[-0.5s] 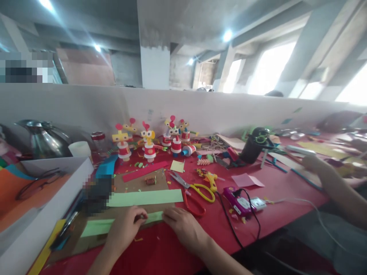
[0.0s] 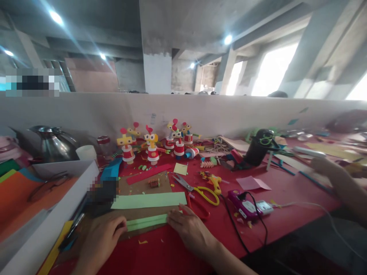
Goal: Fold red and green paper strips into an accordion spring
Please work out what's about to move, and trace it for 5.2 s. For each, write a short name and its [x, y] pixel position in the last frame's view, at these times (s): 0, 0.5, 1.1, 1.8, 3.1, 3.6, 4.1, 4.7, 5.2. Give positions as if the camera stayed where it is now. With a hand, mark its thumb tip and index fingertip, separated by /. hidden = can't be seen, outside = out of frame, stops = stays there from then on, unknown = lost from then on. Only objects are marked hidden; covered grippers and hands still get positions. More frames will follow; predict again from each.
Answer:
light green paper strip: [140, 223] [133, 227] [134, 225] [136, 224] [137, 225] [140, 224] [140, 223] [134, 197] [123, 187]
left hand: [123, 226]/[124, 233] [100, 229]/[101, 230] [104, 230]/[101, 237] [116, 228]/[110, 235] [91, 254]/[127, 230] [92, 250]/[118, 228] [97, 245]/[107, 222] [166, 212]/[169, 206] [157, 188]/[156, 187]
right hand: [176, 228]/[164, 220] [181, 229]/[166, 221] [181, 229]/[166, 221] [181, 229]/[166, 221] [178, 235]/[167, 221] [183, 236]/[176, 219] [174, 219]/[173, 216] [167, 206]/[166, 203] [159, 188]/[159, 184]

